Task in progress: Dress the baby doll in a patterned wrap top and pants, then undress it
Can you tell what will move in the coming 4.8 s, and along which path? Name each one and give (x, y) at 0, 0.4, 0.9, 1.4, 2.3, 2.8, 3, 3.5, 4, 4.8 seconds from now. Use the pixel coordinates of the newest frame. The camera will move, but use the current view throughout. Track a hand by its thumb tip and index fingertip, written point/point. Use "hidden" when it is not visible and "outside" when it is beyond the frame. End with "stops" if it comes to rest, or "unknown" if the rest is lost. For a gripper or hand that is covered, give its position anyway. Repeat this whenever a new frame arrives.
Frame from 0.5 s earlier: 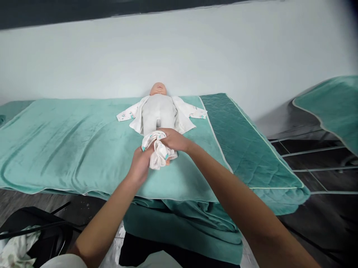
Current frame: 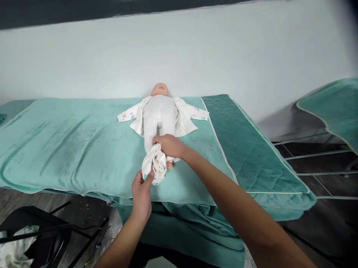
white patterned baby pants: (156, 163) (152, 161) (151, 157) (152, 149) (160, 146) (163, 152) (163, 153) (166, 149) (161, 139) (160, 135)
left hand: (153, 170)/(152, 167) (149, 165)/(149, 163) (143, 156)/(142, 152) (140, 144)/(140, 139) (138, 136)/(143, 138) (151, 149)/(150, 144) (150, 147)/(149, 144) (153, 150)/(149, 152) (142, 122)/(139, 127) (146, 112)/(146, 117)
right hand: (159, 149)/(155, 150) (158, 149)/(156, 150) (152, 153)/(156, 151) (157, 144)/(158, 141) (167, 124)/(167, 127) (167, 146)/(166, 142) (170, 147)/(169, 143) (175, 129)/(175, 130) (175, 123)/(177, 125) (175, 116)/(177, 115)

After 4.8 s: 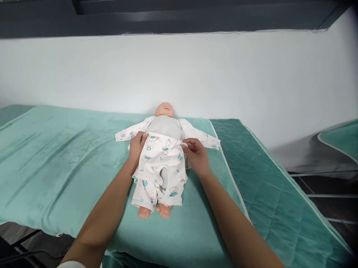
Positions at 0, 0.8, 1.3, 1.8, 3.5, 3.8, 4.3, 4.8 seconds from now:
left hand: (147, 134)/(147, 139) (146, 137)/(146, 136) (157, 138)/(154, 137) (145, 128)/(143, 131) (150, 133)/(151, 138) (151, 133)/(156, 133) stops
right hand: (182, 145)/(183, 143) (182, 138)/(185, 140) (180, 133)/(183, 142) (182, 135)/(188, 143) (178, 143)/(178, 137) (180, 145)/(176, 134) (181, 145)/(179, 132) (177, 143)/(176, 132)

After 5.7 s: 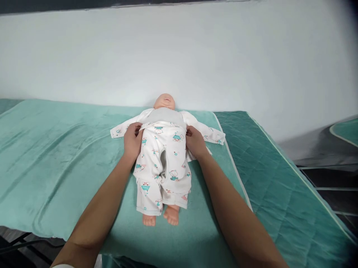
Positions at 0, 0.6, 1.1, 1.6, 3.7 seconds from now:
left hand: (143, 129)/(144, 126) (150, 119)/(151, 121) (151, 115)/(151, 119) (141, 114)/(143, 117) (152, 131)/(153, 128)

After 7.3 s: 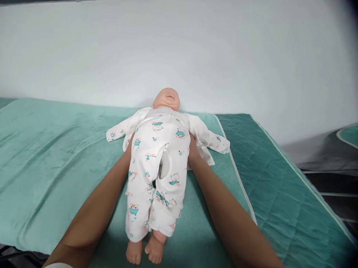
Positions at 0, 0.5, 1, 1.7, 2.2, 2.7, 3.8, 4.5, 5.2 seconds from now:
white patterned baby pants: (159, 170) (158, 165) (159, 162) (159, 166) (159, 164) (159, 163) (154, 164) (156, 170) (150, 179)
right hand: (172, 134)/(174, 135) (176, 133)/(173, 134) (175, 137)/(172, 132) (166, 120)/(171, 121) (172, 116)/(169, 118) (174, 118)/(171, 118) (147, 217)/(139, 213) (172, 228)/(170, 218) (174, 258)/(169, 252)

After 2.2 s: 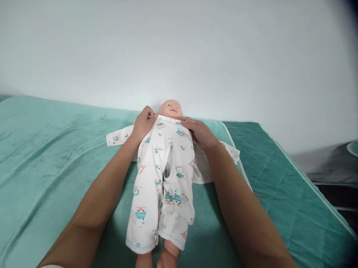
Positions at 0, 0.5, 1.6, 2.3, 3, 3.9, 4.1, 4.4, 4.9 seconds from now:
white patterned baby pants: (164, 176) (163, 174) (161, 169) (164, 175) (162, 182) (160, 183) (161, 182) (158, 188) (159, 184)
left hand: (156, 116)/(152, 118) (157, 121)/(160, 121) (139, 145)/(144, 140) (144, 141)/(150, 134) (136, 142)/(139, 137) (138, 144)/(140, 142) stops
right hand: (180, 123)/(177, 125) (182, 125)/(178, 124) (152, 244)/(143, 240) (183, 261)/(182, 250) outside (174, 181)/(171, 174) (166, 161)/(165, 149) (157, 167)/(155, 158) (170, 163)/(161, 151)

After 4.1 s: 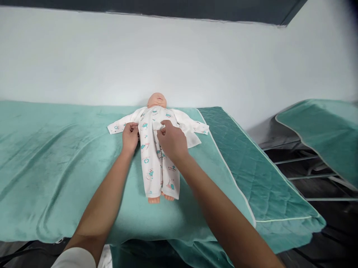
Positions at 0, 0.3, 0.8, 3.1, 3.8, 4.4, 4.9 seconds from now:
left hand: (138, 127)/(138, 126) (138, 127)/(138, 125) (137, 126)/(138, 126) (142, 148)/(141, 152) (138, 140)/(141, 144) (129, 136)/(125, 137) (156, 139)/(155, 144)
right hand: (161, 132)/(159, 125) (155, 135)/(153, 130) (163, 134)/(156, 126) (174, 151)/(176, 155) (178, 148)/(177, 150) (188, 137)/(193, 139) (200, 129)/(191, 129)

